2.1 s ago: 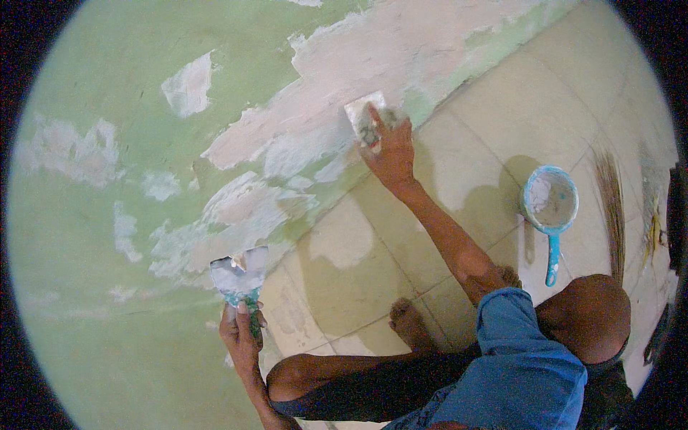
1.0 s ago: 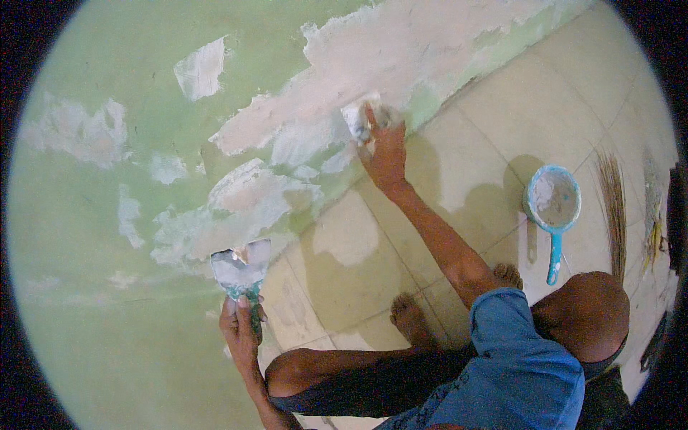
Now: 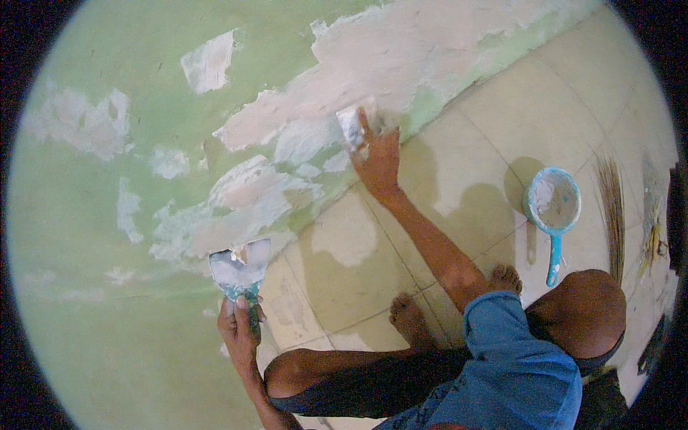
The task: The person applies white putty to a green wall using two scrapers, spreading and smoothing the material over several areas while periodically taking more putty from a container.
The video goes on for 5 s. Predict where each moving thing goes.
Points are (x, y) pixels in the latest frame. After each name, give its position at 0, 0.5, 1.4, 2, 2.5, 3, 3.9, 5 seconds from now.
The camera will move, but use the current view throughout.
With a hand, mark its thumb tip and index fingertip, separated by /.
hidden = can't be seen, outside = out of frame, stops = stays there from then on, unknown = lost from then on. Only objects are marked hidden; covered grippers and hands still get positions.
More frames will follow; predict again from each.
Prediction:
putty knife with teal handle: (241, 278) (241, 281) (259, 267) (281, 270) (281, 253) (294, 274) (271, 270) (257, 261)
rectangular scraper with orange grip: (360, 126) (375, 126) (351, 169) (329, 210) (331, 230) (321, 216) (388, 180) (448, 70)
left hand: (238, 297)/(251, 296) (237, 299)/(250, 298) (250, 280)/(259, 277) (268, 281)/(279, 278) (279, 283)/(274, 257) (279, 283)/(295, 282) (269, 288)/(277, 285) (254, 275)/(261, 277)
right hand: (350, 147)/(361, 111) (360, 139)/(377, 106) (370, 166)/(355, 164) (352, 213)/(330, 203) (344, 232)/(336, 228) (343, 216)/(313, 214) (394, 177)/(382, 169) (435, 88)/(447, 59)

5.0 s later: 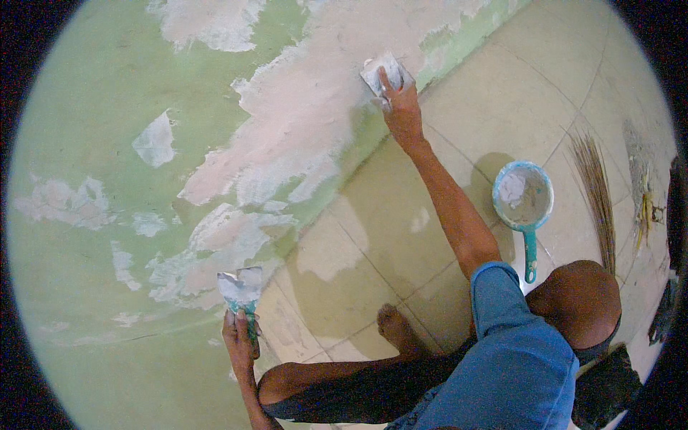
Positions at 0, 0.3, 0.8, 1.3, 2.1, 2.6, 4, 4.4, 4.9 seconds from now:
rectangular scraper with orange grip: (386, 78) (394, 93) (375, 91) (384, 80) (376, 87) (362, 92) (375, 67) (366, 41) (390, 34)
right hand: (378, 99)/(381, 68) (374, 114)/(387, 86) (369, 115)/(374, 82) (366, 102)/(387, 70) (372, 111)/(375, 79) (356, 114)/(363, 79) (384, 89)/(370, 62) (388, 58)/(356, 35) (401, 58)/(381, 28)

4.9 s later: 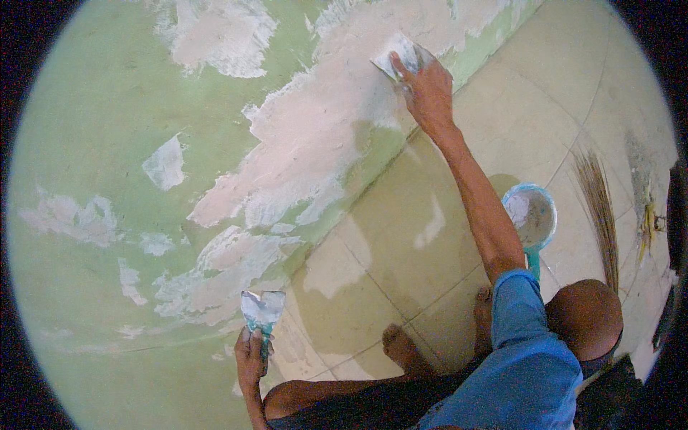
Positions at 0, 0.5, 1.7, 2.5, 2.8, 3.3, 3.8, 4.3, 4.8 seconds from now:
rectangular scraper with orange grip: (400, 59) (383, 89) (408, 27) (420, 27) (381, 60) (395, 44) (361, 79) (350, 61) (363, 59)
right hand: (410, 83)/(392, 54) (390, 114)/(385, 78) (399, 51)/(410, 19) (405, 48)/(426, 18) (376, 89)/(378, 44) (382, 75)/(399, 31) (354, 115)/(361, 65) (352, 95)/(346, 56) (344, 93)/(361, 48)

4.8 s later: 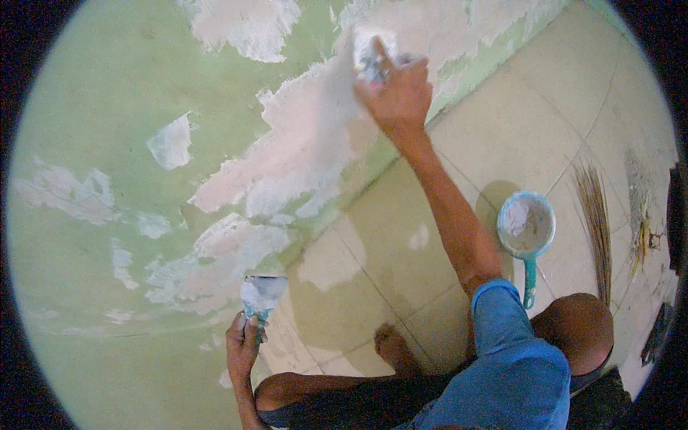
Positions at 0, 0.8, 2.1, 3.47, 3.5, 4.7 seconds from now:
rectangular scraper with orange grip: (375, 56) (415, 42) (421, 76) (389, 46) (391, 43) (430, 60)
right hand: (355, 87)/(374, 46) (395, 60)/(417, 38) (406, 96)/(423, 66) (387, 82)/(388, 40) (393, 75)/(392, 34) (418, 80)/(429, 52)

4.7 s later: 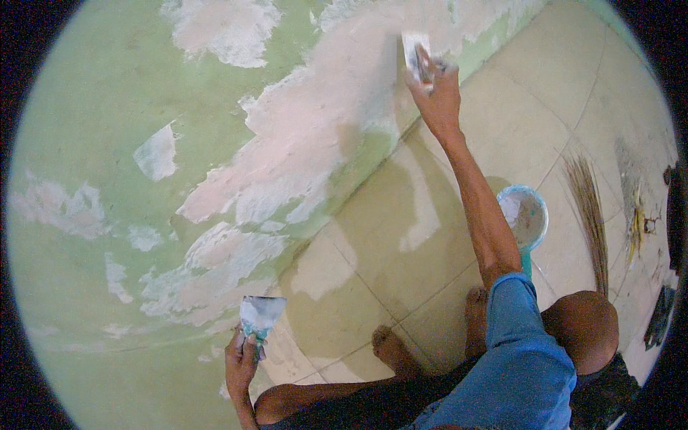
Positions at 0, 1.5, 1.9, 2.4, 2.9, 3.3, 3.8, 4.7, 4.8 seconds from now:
rectangular scraper with orange grip: (418, 58) (408, 97) (427, 57) (375, 129) (400, 97) (401, 117) (375, 97) (399, 67) (376, 91)
right hand: (406, 79)/(417, 50) (394, 107)/(412, 86) (422, 70)/(421, 66) (370, 140)/(381, 116) (386, 116)/(402, 90) (390, 132)/(400, 114) (363, 124)/(380, 94) (379, 82)/(404, 62) (361, 111)/(385, 82)

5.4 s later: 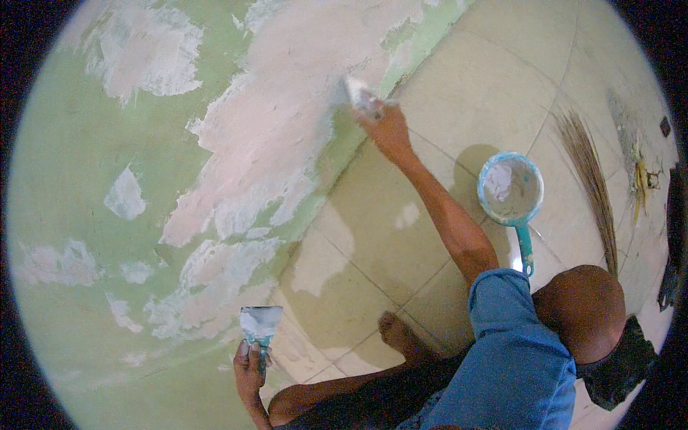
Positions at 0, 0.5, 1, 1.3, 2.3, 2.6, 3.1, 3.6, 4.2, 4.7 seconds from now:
putty knife with teal handle: (258, 332) (265, 321) (276, 331) (278, 322) (268, 337) stops
rectangular scraper with orange grip: (363, 98) (323, 170) (304, 251) (293, 285) (382, 58) (365, 53) (382, 35) (380, 57) (349, 85) (359, 76)
left hand: (257, 345)/(259, 342) (260, 333)/(264, 328) (263, 342)/(274, 338) (269, 334)/(270, 330) (262, 347)/(264, 340) (266, 346)/(269, 342) (265, 347)/(270, 348) (265, 347)/(269, 346) stops
right hand: (355, 113)/(372, 88) (339, 181)/(324, 170) (341, 258)/(294, 251) (332, 272)/(288, 282) (371, 77)/(386, 44) (357, 75)/(369, 43) (369, 52)/(388, 35) (365, 78)/(384, 46) (345, 112)/(353, 73) (340, 97)/(363, 68)

